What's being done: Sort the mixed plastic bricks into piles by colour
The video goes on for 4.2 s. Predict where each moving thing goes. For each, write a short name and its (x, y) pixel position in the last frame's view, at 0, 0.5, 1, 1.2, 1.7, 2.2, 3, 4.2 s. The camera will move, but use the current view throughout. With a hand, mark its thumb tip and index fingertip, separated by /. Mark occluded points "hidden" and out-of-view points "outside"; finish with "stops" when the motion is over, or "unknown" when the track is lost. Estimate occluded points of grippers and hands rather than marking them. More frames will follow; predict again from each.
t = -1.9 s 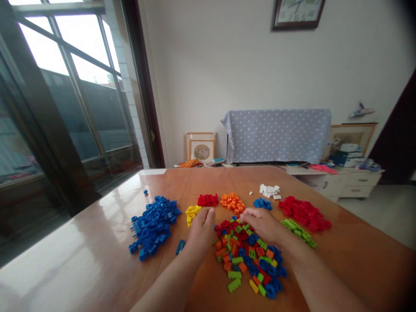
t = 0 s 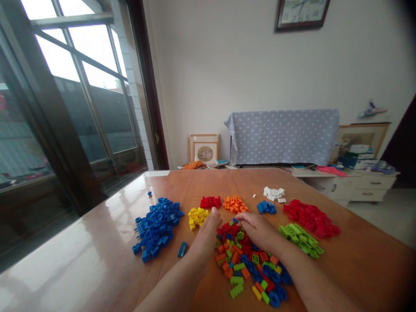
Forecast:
left hand: (214, 210)/(220, 213) (195, 201)/(206, 210) unknown
right hand: (242, 222)/(234, 220) (239, 225)/(230, 219) (249, 220)/(244, 222) (250, 226)/(244, 226) (247, 230)/(242, 229) (243, 220)/(242, 220) (234, 220)/(236, 224) (240, 215)/(242, 222)

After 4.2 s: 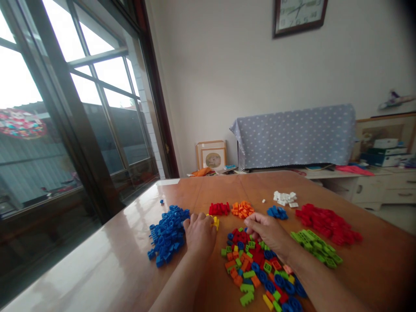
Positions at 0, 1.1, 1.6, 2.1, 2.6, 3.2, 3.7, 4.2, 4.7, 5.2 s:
left hand: (214, 227)/(215, 227) (215, 228)/(215, 226) (230, 238)/(231, 237) (228, 237)/(229, 236) (226, 235)/(225, 233) (210, 225)/(213, 222) (160, 231)/(162, 230) (158, 236)/(159, 229) (221, 256)/(226, 251) (229, 272)/(232, 267)
right hand: (247, 221)/(249, 228) (252, 214)/(253, 223) (250, 218)/(251, 225) (248, 221)/(250, 227) (254, 214)/(255, 220) (259, 229)/(258, 230) (284, 251)/(282, 245) (288, 248)/(284, 244) (288, 250)/(282, 246) (286, 249)/(281, 247)

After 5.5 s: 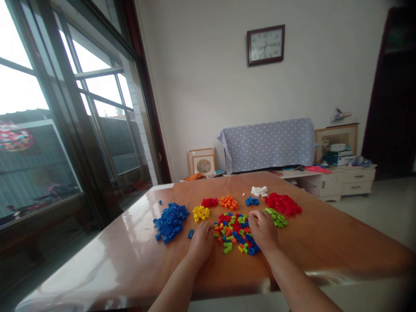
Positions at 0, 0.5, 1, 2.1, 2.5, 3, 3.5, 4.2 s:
left hand: (211, 231)/(216, 231) (222, 239)/(220, 229) (214, 229)/(218, 226) (226, 235)/(221, 220) (226, 236)/(222, 221) (230, 241)/(222, 221) (231, 243)/(221, 220) (226, 233)/(217, 218)
right hand: (253, 216)/(250, 217) (253, 217)/(251, 219) (252, 218)/(250, 220) (250, 221)/(248, 216) (232, 234)/(233, 223) (252, 217)/(249, 216) (248, 227)/(248, 228) (241, 214)/(241, 215)

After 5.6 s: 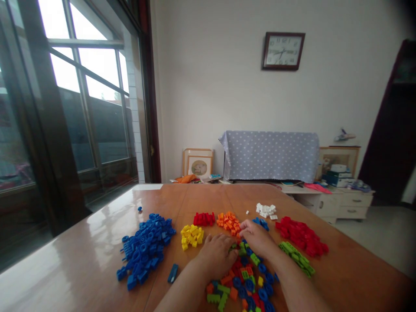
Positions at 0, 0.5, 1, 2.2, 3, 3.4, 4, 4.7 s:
left hand: (238, 252)/(239, 243) (236, 254)/(234, 249) (231, 254)/(240, 244) (226, 256)/(227, 256) (228, 256)/(228, 256) (228, 257)/(228, 257) (228, 257)/(228, 256) (221, 250)/(230, 246)
right hand: (244, 233)/(241, 230) (243, 234)/(241, 232) (247, 237)/(243, 237) (257, 273)/(262, 274) (243, 222)/(246, 226) (241, 221)/(243, 221) (249, 221)/(248, 221) (241, 256)/(238, 257)

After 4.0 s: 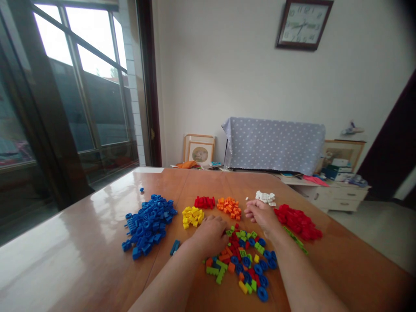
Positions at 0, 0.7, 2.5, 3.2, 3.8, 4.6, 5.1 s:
left hand: (227, 237)/(226, 236) (220, 230)/(229, 228) (224, 234)/(226, 238) (221, 231)/(225, 234) (220, 230)/(222, 231) stops
right hand: (249, 206)/(248, 207) (240, 237)/(236, 237) unknown

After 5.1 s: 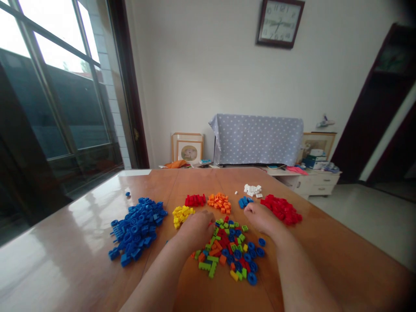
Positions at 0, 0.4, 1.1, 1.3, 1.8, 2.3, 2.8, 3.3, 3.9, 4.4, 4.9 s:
pile of lime green bricks: (277, 225) (277, 225) (277, 225) (277, 225) (277, 225) (270, 224) (265, 223) (260, 222) (253, 216) (254, 219) (256, 217)
right hand: (247, 210)/(248, 219) (248, 232)/(250, 225) (238, 240)/(239, 227) (254, 233)/(249, 224) (267, 227)/(262, 220) unknown

